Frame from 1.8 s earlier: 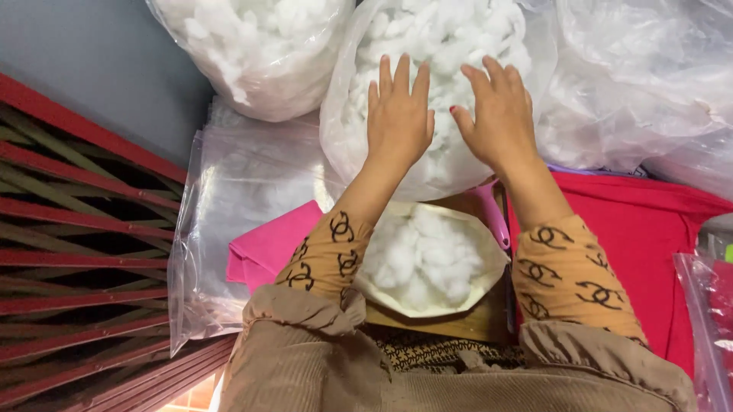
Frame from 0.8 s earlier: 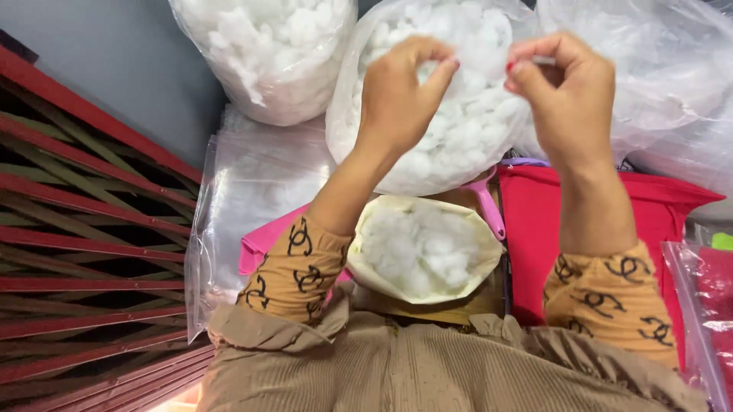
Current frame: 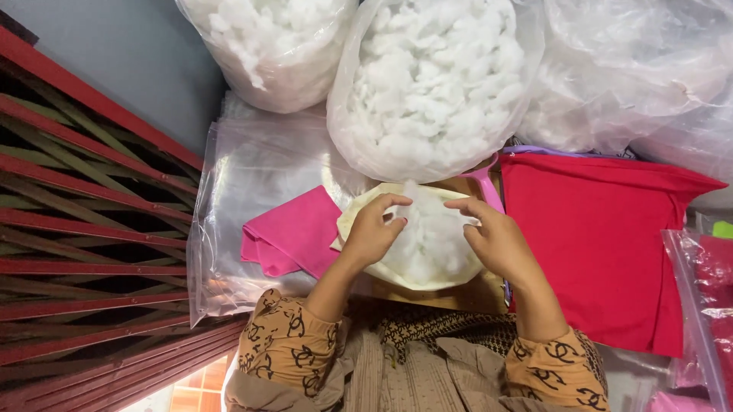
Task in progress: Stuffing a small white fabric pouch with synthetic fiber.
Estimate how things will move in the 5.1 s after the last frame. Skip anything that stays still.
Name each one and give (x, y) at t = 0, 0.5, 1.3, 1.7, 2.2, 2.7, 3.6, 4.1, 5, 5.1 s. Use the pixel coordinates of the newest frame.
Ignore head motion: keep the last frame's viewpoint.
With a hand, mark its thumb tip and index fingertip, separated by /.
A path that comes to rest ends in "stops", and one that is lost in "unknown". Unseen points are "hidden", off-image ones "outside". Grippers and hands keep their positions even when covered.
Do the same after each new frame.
large clump of white fiber: hidden hidden (458, 96) (491, 46) (407, 191) (435, 214) (403, 210) (409, 215) stops
left hand: (402, 220)/(408, 204) (407, 251)/(410, 233) (433, 106)/(433, 106) (434, 57)/(438, 54) (417, 201)/(408, 185) (424, 235)/(429, 208) (377, 214)/(383, 200) (406, 208)/(406, 197) (403, 208)/(408, 198) (410, 213)/(413, 204)
right hand: (467, 229)/(447, 204) (424, 245)/(420, 224) (469, 105)/(469, 94) (531, 53)/(550, 36) (412, 218)/(411, 205) (449, 224)/(460, 188) (428, 250)/(427, 216) (417, 242)/(420, 216) (422, 246)/(417, 223) (419, 248)/(407, 231)

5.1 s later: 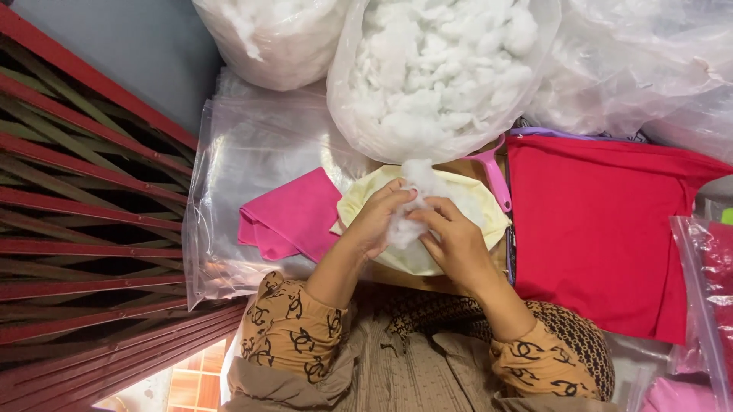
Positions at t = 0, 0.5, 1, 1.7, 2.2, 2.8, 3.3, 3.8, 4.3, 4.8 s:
large clump of white fiber: (412, 200) (437, 195) (431, 205) (420, 195) (435, 205) (429, 208) (431, 189) (430, 187) (420, 191) (424, 183)
left hand: (412, 196)/(416, 188) (397, 203)/(397, 184) (418, 200)/(417, 187) (407, 203)/(403, 187) (408, 210)/(406, 194) (415, 217)/(413, 195) (434, 213)/(420, 196) (428, 209)/(425, 191) (421, 191)/(421, 181) (386, 173)/(384, 168)
right hand: (421, 232)/(409, 215) (482, 208)/(478, 206) (459, 209)/(455, 214) (448, 229)/(447, 210) (478, 213)/(474, 202) (418, 246)/(422, 244) (421, 246)/(415, 234) (441, 216)/(445, 198) (428, 218)/(443, 196) (514, 198)/(521, 187)

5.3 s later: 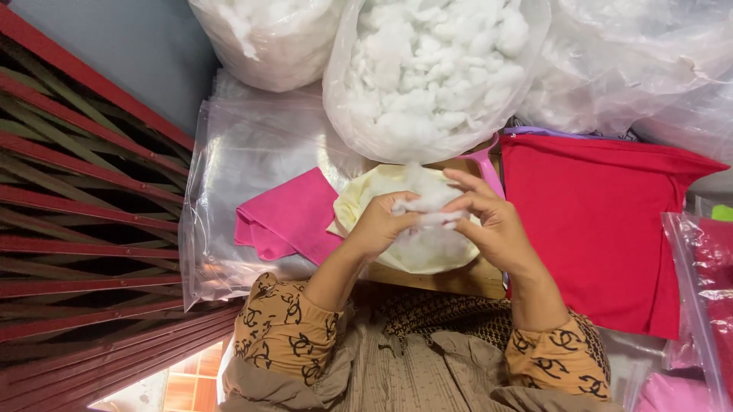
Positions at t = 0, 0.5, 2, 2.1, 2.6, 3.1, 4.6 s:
cream fabric pouch: (419, 222) (419, 222) (419, 222) (419, 222) (417, 218) (418, 218) (435, 210)
large clump of white fiber: (428, 201) (542, 187) (419, 219) hidden hidden hidden hidden
left hand: (423, 215)/(423, 201) (374, 175)/(371, 162) (414, 226)/(411, 193) (420, 220)/(417, 185) (404, 216)/(404, 188) (337, 204)/(337, 203) (354, 193)/(357, 195)
right hand: (449, 218)/(448, 205) (571, 177)/(578, 176) (431, 220)/(428, 192) (467, 213)/(467, 188) (480, 218)/(472, 200) (411, 233)/(405, 211) (512, 210)/(509, 193)

